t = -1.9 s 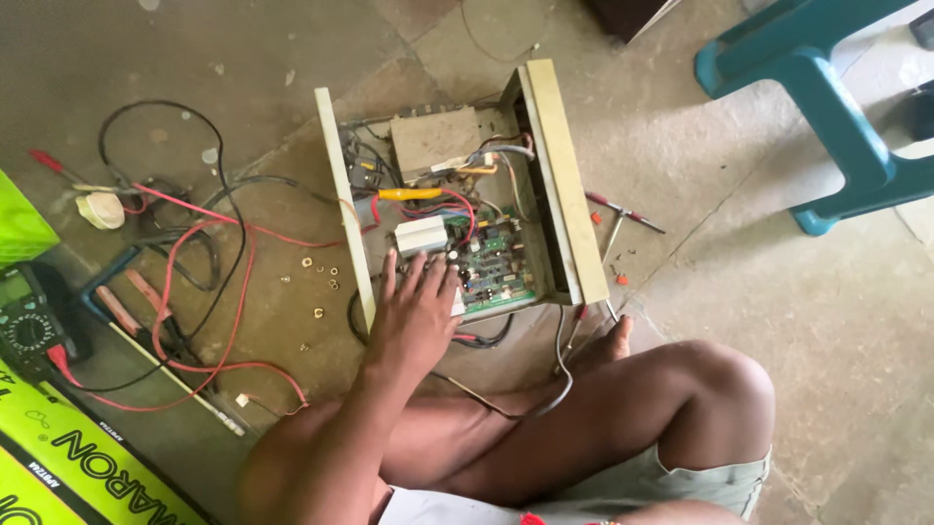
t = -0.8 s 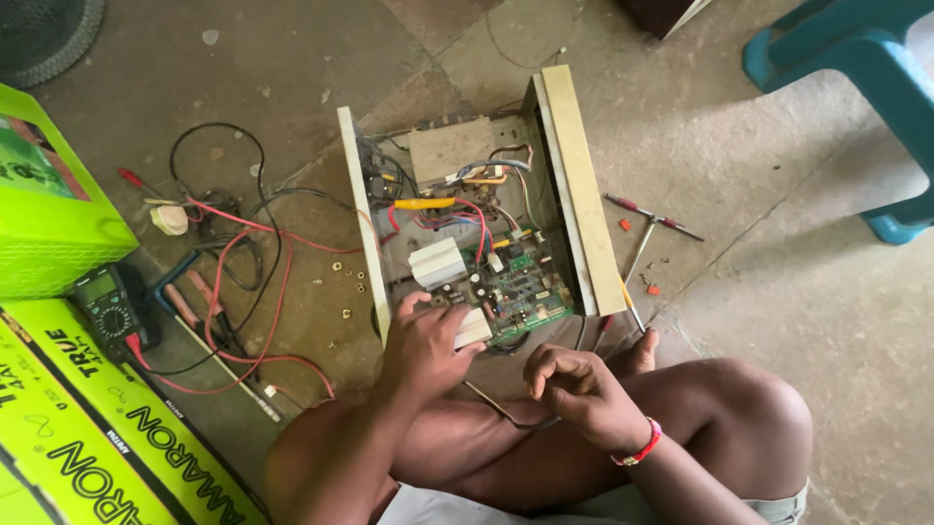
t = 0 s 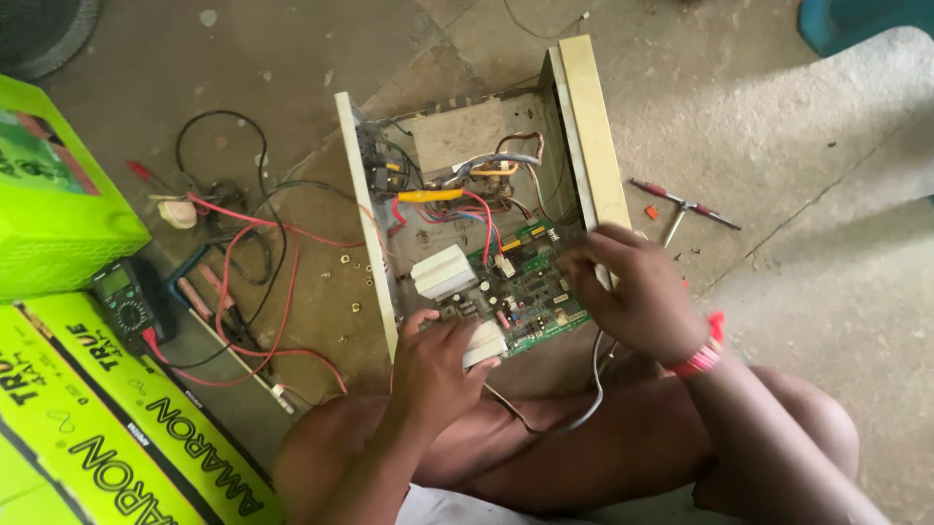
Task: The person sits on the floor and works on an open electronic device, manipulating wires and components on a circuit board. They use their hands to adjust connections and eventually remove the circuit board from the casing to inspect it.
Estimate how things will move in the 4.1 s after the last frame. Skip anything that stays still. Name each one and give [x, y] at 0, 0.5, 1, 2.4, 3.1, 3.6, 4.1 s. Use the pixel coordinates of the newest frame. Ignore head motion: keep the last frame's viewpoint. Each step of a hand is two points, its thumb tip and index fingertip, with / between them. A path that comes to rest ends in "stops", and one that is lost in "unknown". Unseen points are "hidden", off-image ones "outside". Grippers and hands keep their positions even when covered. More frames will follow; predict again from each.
green circuit board with heat sinks: [499, 295] [490, 295] [486, 287] [448, 284] [439, 284] [444, 282] [448, 287]
thick grey and brown cable: [496, 157] [496, 157] [508, 184] [500, 181] stops
left hand: [495, 364]/[479, 322] [485, 357]/[479, 327] [470, 340]/[476, 316] [454, 336]/[453, 312] [452, 332]/[452, 312] [440, 325]/[447, 305] [441, 326]/[444, 318]
right hand: [578, 274]/[565, 266] [485, 251]/[494, 241] [492, 257]/[494, 251] [512, 252]/[510, 246] [511, 250]/[510, 244] [494, 275]/[490, 256] [484, 272]/[486, 260]

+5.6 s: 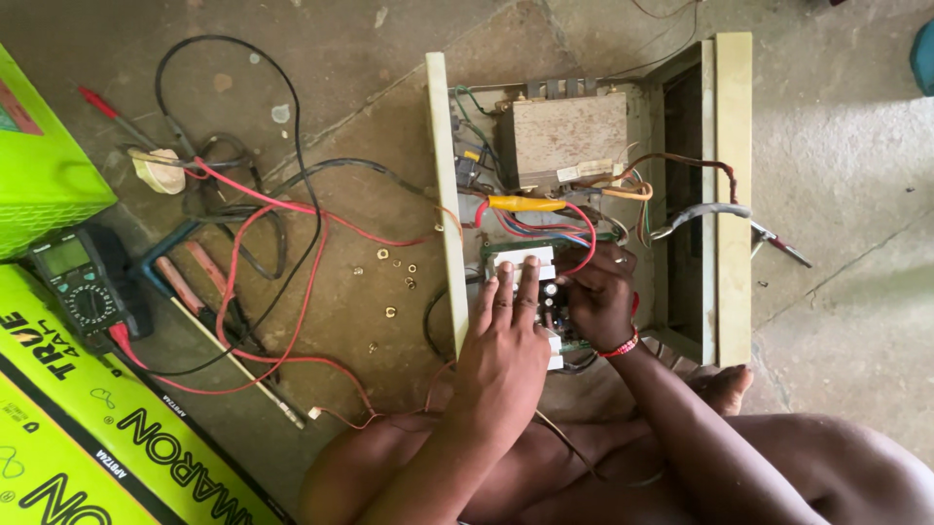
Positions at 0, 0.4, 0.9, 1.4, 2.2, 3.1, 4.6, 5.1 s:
green circuit board with heat sinks: [555, 303] [555, 304] [564, 304] [594, 322] [582, 450] outside outside outside
red wire with yellow sleeve: [569, 206] [569, 206] [576, 201] [588, 203] [611, 212] [633, 278] stops
left hand: [545, 335]/[527, 327] [540, 337]/[526, 320] [545, 356]/[536, 339] [583, 398]/[580, 358] outside outside outside outside
right hand: [567, 278]/[558, 270] [572, 265]/[567, 258] [572, 268]/[573, 253] [609, 249]/[605, 236] [609, 260]/[604, 246] [775, 452]/[770, 416] [894, 339]/[891, 334] [700, 432]/[623, 414]

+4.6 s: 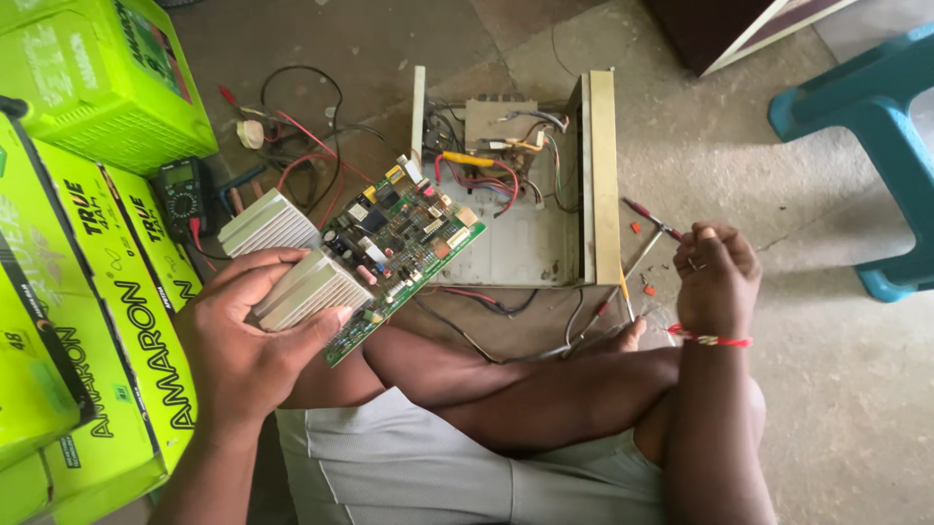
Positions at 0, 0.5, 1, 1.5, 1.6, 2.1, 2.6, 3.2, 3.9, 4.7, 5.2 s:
green circuit board with heat sinks: [362, 260] [411, 282] [471, 324] [509, 296] [514, 296] [517, 307] [512, 305] [511, 306] [500, 304] [488, 321] [495, 334]
left hand: [337, 308]/[315, 267] [407, 357]/[390, 328] [449, 426]/[446, 390] [355, 336]/[363, 317] [378, 316]/[390, 302] [420, 315]/[448, 319] [417, 309]/[421, 319] [415, 314]/[423, 323] [407, 307]/[410, 325] [405, 310]/[430, 252] [366, 319]/[437, 258]
right hand: [706, 234]/[702, 229] [553, 273]/[509, 276] [540, 285]/[520, 285] [585, 271]/[555, 262] [591, 270]/[557, 259] [604, 279]/[566, 261] [604, 280]/[559, 258] [604, 282]/[560, 262] [585, 273]/[545, 266] [556, 292]/[512, 302] [589, 304]/[540, 308]

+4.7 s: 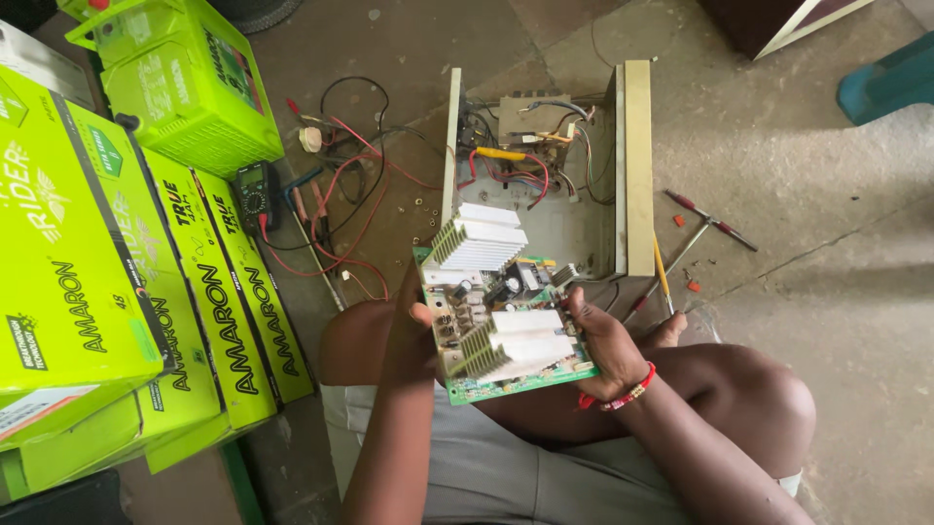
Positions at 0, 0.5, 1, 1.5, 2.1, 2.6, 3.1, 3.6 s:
green circuit board with heat sinks: [508, 314] [514, 326] [529, 335] [484, 392] [471, 411] [487, 402] [515, 384] [540, 379]
left hand: [425, 297]/[453, 248] [393, 307]/[460, 254] [448, 289]/[500, 261] [360, 373]/[424, 300] [338, 411]/[376, 350] [366, 408]/[405, 317] [406, 380]/[448, 291] [440, 370]/[484, 281]
right hand: [578, 289]/[535, 299] [608, 299]/[561, 304] [644, 313]/[596, 297] [646, 370]/[569, 339] [614, 381]/[544, 354] [616, 369]/[555, 351] [637, 363]/[579, 342] [653, 356]/[605, 341]

